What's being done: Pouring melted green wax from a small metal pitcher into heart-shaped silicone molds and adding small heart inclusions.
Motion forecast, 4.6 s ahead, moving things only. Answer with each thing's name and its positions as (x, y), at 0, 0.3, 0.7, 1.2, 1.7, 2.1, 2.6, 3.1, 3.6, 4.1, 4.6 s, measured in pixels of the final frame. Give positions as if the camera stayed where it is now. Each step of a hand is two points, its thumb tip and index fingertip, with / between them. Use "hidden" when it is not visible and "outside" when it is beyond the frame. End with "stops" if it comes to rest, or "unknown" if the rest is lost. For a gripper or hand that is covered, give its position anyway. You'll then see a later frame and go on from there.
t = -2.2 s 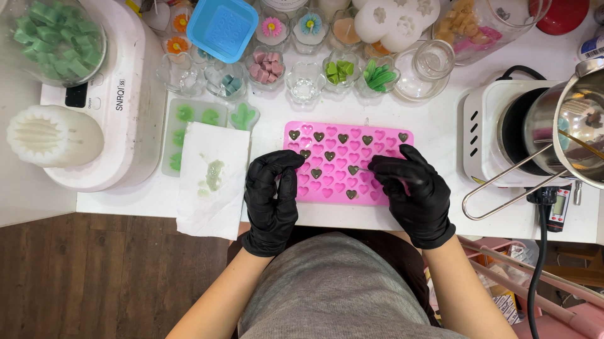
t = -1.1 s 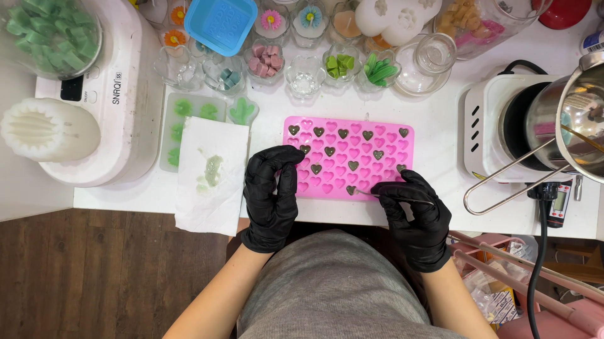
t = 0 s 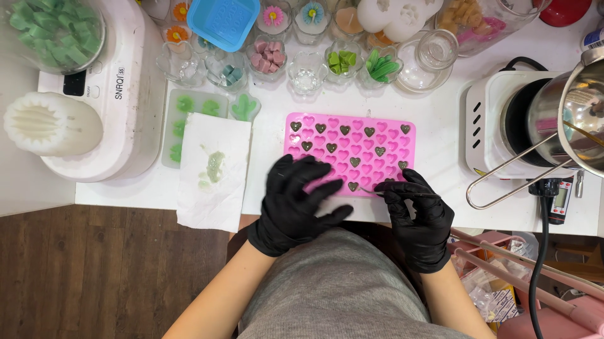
curved metal tweezers: (398, 193) (398, 194) (395, 199) (394, 200) (399, 197) (374, 170) (372, 169) (370, 168) (372, 172) (371, 182) (364, 181)
left hand: (335, 192)/(328, 175) (343, 195)/(337, 186) (344, 195)/(336, 182) (344, 196)/(335, 181) (295, 194)/(285, 180) (320, 200)/(283, 152) (319, 200)/(288, 153) stops
right hand: (390, 191)/(400, 191) (386, 191)/(390, 189) (387, 192)/(389, 189) (384, 194)/(391, 188) (381, 192)/(380, 188) (363, 167)/(366, 166) (358, 167)/(360, 166) (356, 165)/(356, 162) (360, 170)/(361, 168) (366, 178)/(364, 176) (353, 177)/(351, 174)

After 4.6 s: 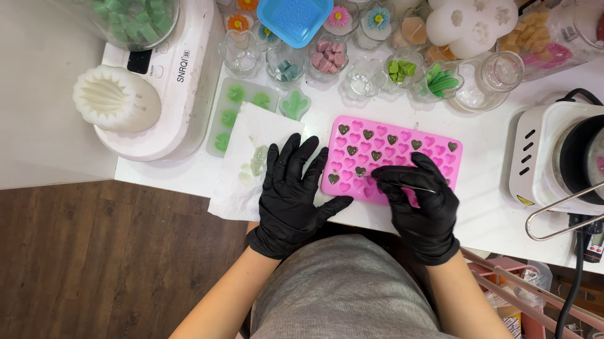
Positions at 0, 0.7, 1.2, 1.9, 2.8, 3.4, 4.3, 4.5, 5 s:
curved metal tweezers: (399, 185) (375, 179) (375, 178) (379, 172) (375, 172) (374, 186) (373, 167) (370, 164) (365, 180)
right hand: (386, 180)/(387, 176) (362, 179)/(380, 172) (363, 177)/(366, 172) (367, 172)/(370, 167) (364, 173)/(372, 168) (376, 187)/(364, 182) (365, 171)/(357, 168) (366, 167)/(363, 158) (367, 174)/(367, 171)

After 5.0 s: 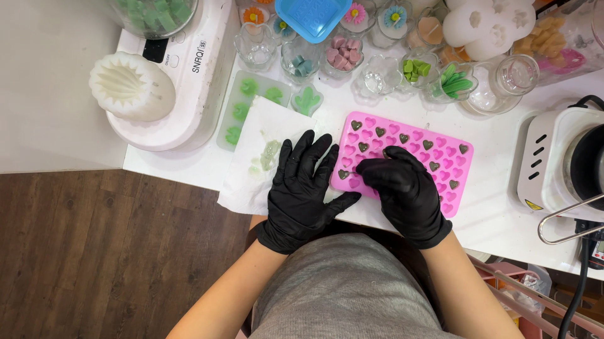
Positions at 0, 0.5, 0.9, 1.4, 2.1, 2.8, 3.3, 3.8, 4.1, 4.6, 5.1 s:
curved metal tweezers: (373, 179) (388, 191) (347, 148) (355, 151) (367, 162) (359, 147) (367, 165) (380, 170) (409, 157) (496, 149) (470, 178)
right hand: (376, 173)/(376, 170) (386, 201)/(370, 189) (364, 159)/(346, 149) (362, 165)/(350, 155) (371, 165)/(369, 150) (366, 163)/(356, 148) (371, 169)/(370, 156) (374, 174)/(370, 165) (383, 164)/(384, 155) (475, 149)/(491, 143) (451, 176)/(461, 169)

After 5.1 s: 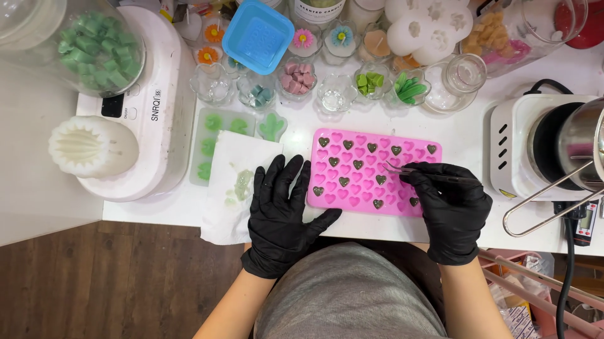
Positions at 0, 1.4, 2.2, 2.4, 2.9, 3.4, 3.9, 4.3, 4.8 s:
curved metal tweezers: (432, 174) (370, 148) (376, 154) (382, 162) (407, 147) (408, 147) (409, 147) (409, 147) (415, 147)
right hand: (414, 174)/(423, 167) (383, 156)/(370, 152) (386, 165)/(370, 158) (384, 172)/(372, 161) (394, 156)/(396, 144) (399, 154)/(398, 145) (400, 152)/(403, 145) (401, 151)/(402, 146) (406, 153)/(405, 147)

